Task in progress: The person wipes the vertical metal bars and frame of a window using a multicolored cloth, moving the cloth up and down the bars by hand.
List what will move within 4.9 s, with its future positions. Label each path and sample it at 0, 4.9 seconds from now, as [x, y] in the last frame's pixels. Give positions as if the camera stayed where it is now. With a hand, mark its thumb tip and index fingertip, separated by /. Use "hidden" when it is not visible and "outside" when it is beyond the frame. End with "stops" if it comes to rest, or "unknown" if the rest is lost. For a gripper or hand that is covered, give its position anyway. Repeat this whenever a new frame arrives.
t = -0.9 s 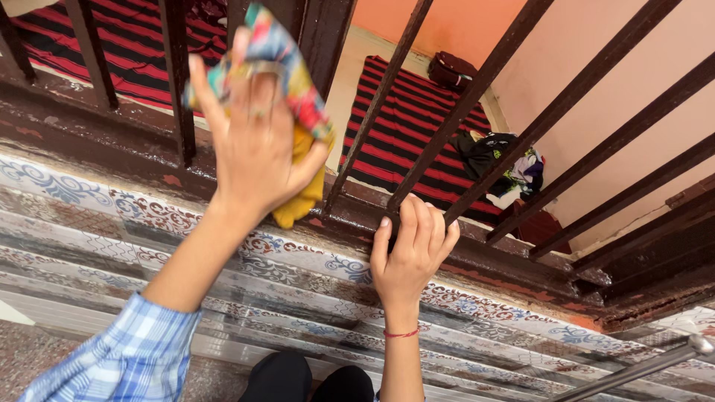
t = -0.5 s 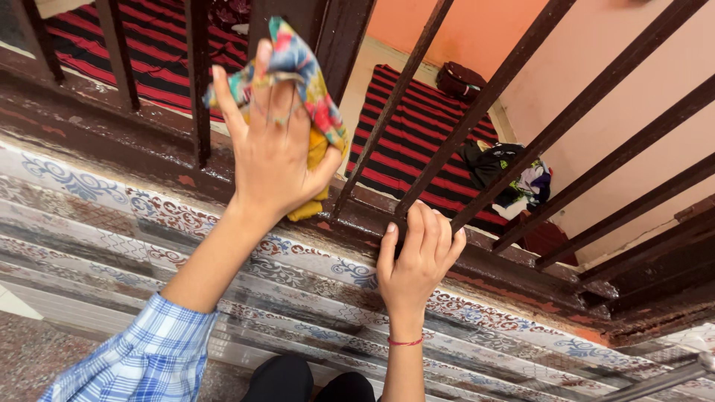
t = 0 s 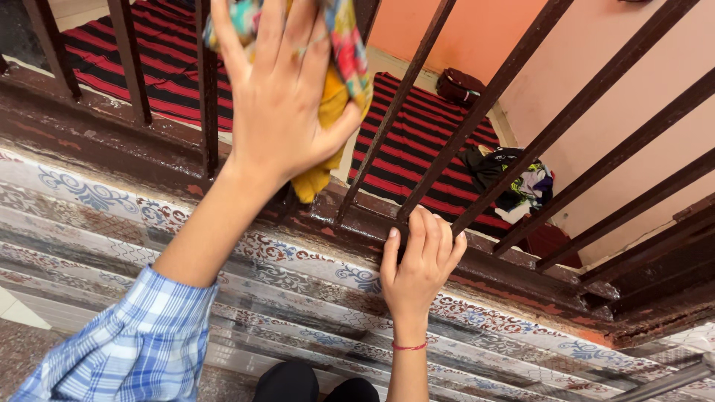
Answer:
multicolored cloth: [318, 67] [331, 51]
left hand: [355, 99]/[321, 30] [335, 80]/[336, 36]

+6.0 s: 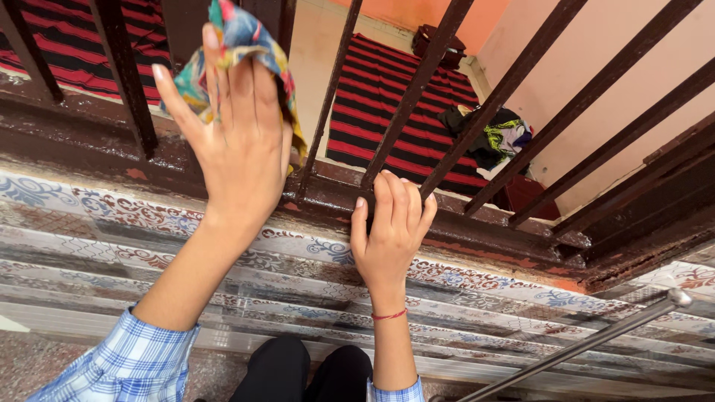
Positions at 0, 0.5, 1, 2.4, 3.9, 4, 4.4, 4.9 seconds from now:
multicolored cloth: [246, 78] [239, 51] [243, 116] [237, 119] [241, 36] [239, 50] [238, 70] [241, 53]
left hand: [265, 111]/[252, 53] [275, 102]/[251, 31] [278, 160]/[248, 99] [283, 158]/[243, 105] [286, 88]/[253, 4] [284, 99]/[253, 27] [273, 118]/[249, 47] [273, 93]/[265, 40]

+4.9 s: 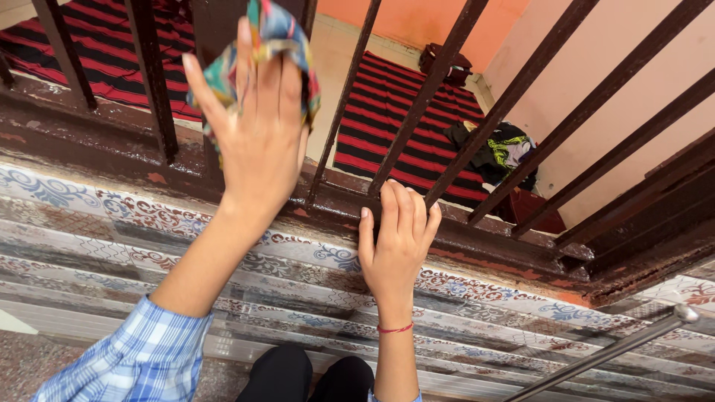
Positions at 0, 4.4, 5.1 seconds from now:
multicolored cloth: [263, 69] hidden [281, 81]

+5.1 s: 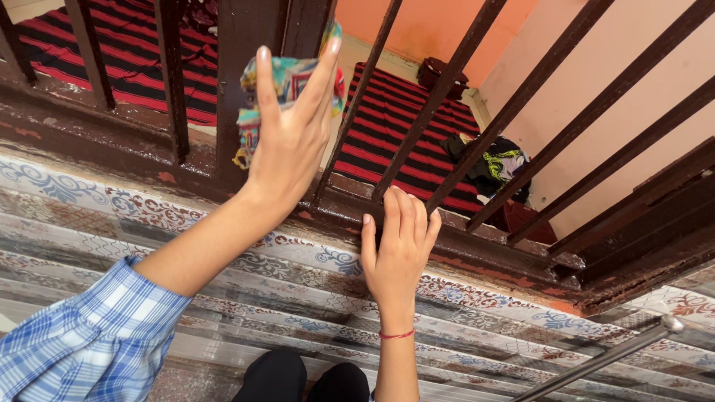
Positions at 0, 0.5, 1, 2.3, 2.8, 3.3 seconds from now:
multicolored cloth: [290, 89] [299, 27] [258, 24] [273, 90] [261, 94] [274, 76]
left hand: [313, 110]/[306, 77] [324, 51]/[325, 10] [330, 20]/outside [313, 141]/[289, 76] [308, 146]/[278, 67] [319, 137]/[294, 42]

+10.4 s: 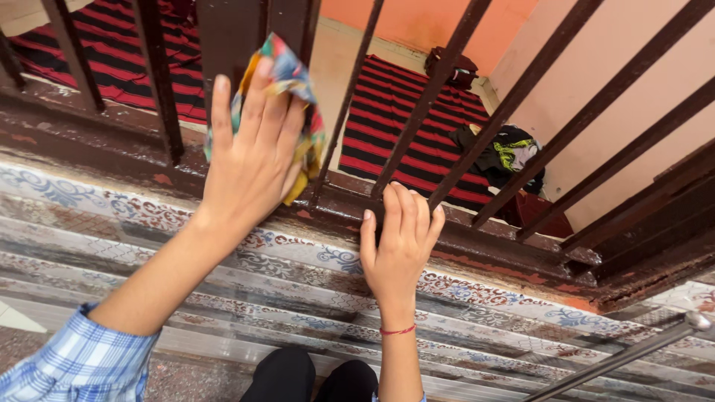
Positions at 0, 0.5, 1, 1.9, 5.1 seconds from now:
multicolored cloth: [279, 109] [255, 135] [237, 174] [284, 53] [321, 17]
left hand: [294, 153]/[288, 101] [244, 149]/[257, 110] [234, 186]/[240, 153] [271, 85]/[275, 3] [312, 17]/outside

